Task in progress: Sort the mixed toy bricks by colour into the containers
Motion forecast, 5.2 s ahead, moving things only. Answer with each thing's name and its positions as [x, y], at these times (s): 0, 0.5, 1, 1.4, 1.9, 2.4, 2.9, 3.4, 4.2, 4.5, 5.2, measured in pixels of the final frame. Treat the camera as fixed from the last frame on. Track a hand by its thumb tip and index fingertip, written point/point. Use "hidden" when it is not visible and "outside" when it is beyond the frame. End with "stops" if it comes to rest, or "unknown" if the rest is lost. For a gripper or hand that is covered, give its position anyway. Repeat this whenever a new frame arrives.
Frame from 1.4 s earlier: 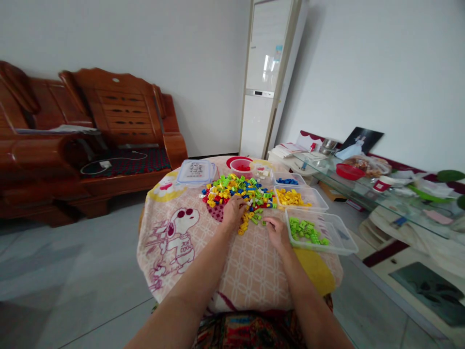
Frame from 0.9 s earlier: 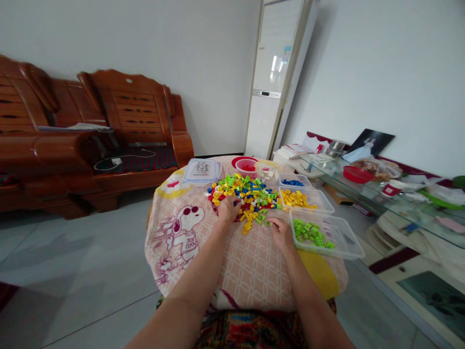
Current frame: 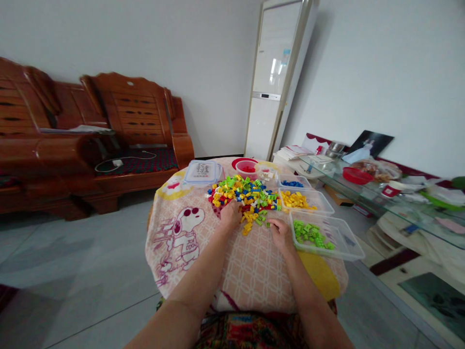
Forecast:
yellow toy brick: [239, 207] [244, 205] [282, 196] hidden hidden hidden hidden hidden hidden hidden hidden
yellow toy brick: hidden hidden hidden hidden hidden [249, 208] [251, 208] [247, 204] [281, 201] hidden hidden
left hand: [238, 211]/[242, 208] [245, 207]/[246, 205] [279, 203]/[285, 190] [241, 202]/[245, 199] [243, 215]/[244, 212] [251, 211]/[250, 210] [252, 210]/[249, 210] [249, 208]/[247, 205] [280, 204]/[282, 200] [272, 203]/[275, 195] [249, 210]/[248, 211]

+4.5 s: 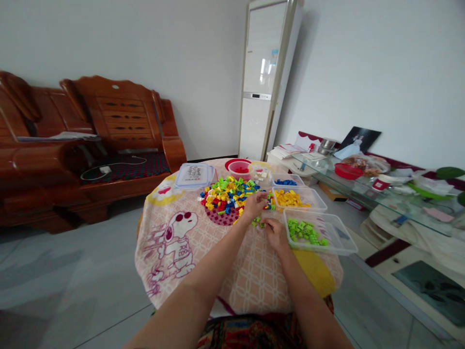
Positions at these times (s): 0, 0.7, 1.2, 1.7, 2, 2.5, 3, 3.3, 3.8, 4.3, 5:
yellow toy brick: hidden [238, 209] [256, 204] hidden hidden hidden hidden hidden hidden hidden hidden
left hand: [266, 202]/[269, 195] [243, 211]/[242, 212] [254, 207]/[256, 202] [266, 203]/[271, 195] [239, 206]/[243, 204] [239, 216]/[244, 214] [241, 208]/[245, 207] [264, 205]/[270, 200] [241, 203]/[245, 198] [241, 217]/[248, 216] [246, 210]/[250, 208]

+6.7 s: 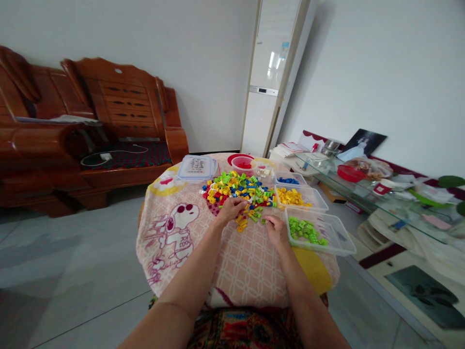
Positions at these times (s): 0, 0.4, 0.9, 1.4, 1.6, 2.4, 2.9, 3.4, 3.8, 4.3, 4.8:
yellow toy brick: [245, 207] [253, 206] [280, 193] hidden hidden hidden hidden hidden hidden hidden hidden
yellow toy brick: hidden hidden hidden hidden hidden [247, 204] [249, 204] [278, 199] hidden hidden hidden
left hand: [247, 203]/[249, 206] [255, 208]/[255, 206] [276, 200]/[283, 187] [243, 209]/[246, 207] [245, 214]/[247, 215] [248, 203]/[248, 208] [251, 207]/[252, 205] [279, 200]/[281, 198] [257, 201]/[261, 194] [246, 208]/[251, 205] [246, 208]/[250, 206]

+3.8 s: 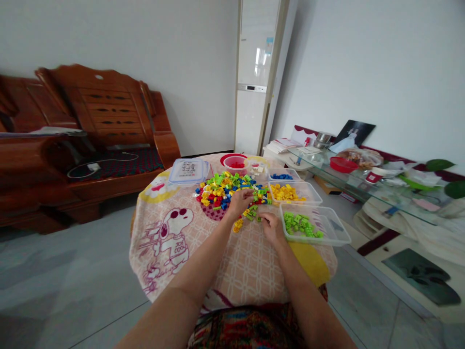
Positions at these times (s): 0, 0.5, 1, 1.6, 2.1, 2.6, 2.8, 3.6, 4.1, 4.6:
left hand: [251, 199]/[255, 193] [241, 207]/[246, 204] [241, 207]/[245, 205] [241, 208]/[245, 205] [241, 207]/[246, 205] [242, 207]/[246, 205] [241, 207]/[246, 205] [241, 208]/[246, 205] [244, 209]/[247, 209] [248, 213]/[249, 211]
right hand: [263, 220]/[256, 218] [263, 220]/[257, 218] [265, 215]/[258, 212] [290, 199]/[295, 204] [290, 198]/[293, 202] [297, 205]/[293, 201] [291, 203]/[289, 202] [281, 202]/[277, 202] [262, 221]/[256, 210] [264, 221]/[257, 213]

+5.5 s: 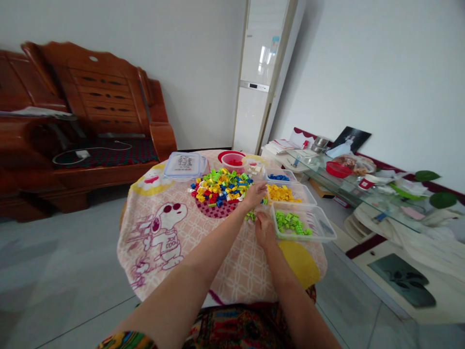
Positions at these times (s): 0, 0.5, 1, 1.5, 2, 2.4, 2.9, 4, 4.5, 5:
yellow toy brick: hidden [240, 206] [240, 204] [269, 189] hidden hidden hidden hidden hidden hidden
bunch of yellow toy bricks: [232, 224] [232, 224] [232, 224] [232, 224] [232, 224] [232, 224] [232, 224] [232, 224] [237, 208] [229, 205]
left hand: [265, 194]/[271, 186] [237, 208]/[241, 206] [240, 207]/[240, 208] [269, 193]/[270, 186] [215, 198]/[218, 195] [211, 207]/[211, 201] [222, 199]/[224, 197] [238, 214]/[234, 212] [240, 211]/[240, 206] [230, 201]/[233, 199]

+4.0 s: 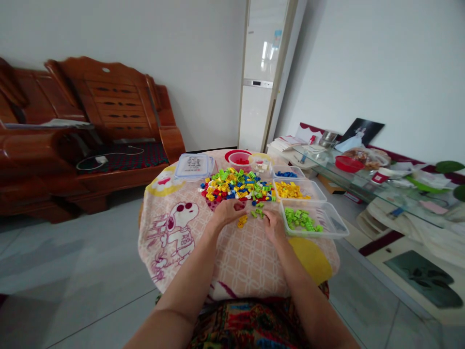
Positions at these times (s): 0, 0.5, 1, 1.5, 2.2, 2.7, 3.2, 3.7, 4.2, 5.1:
bunch of yellow toy bricks: [242, 221] [246, 205] [238, 202] [250, 196] [260, 203] [288, 189] [286, 189] hidden hidden hidden
left hand: [247, 211]/[243, 209] [249, 208]/[249, 203] [239, 198]/[241, 197] [250, 197]/[254, 192] [254, 194]/[258, 185] [241, 198]/[246, 195] [242, 198]/[246, 195] [242, 198]/[246, 195] [241, 199]/[246, 195] [243, 202]/[249, 200]
right hand: [266, 218]/[259, 212] [266, 217]/[259, 213] [266, 217]/[258, 213] [265, 218]/[258, 213] [266, 217]/[258, 213] [284, 191]/[278, 188] [286, 189]/[281, 191] [299, 193]/[296, 193] [266, 215]/[257, 210] [294, 212]/[293, 202]

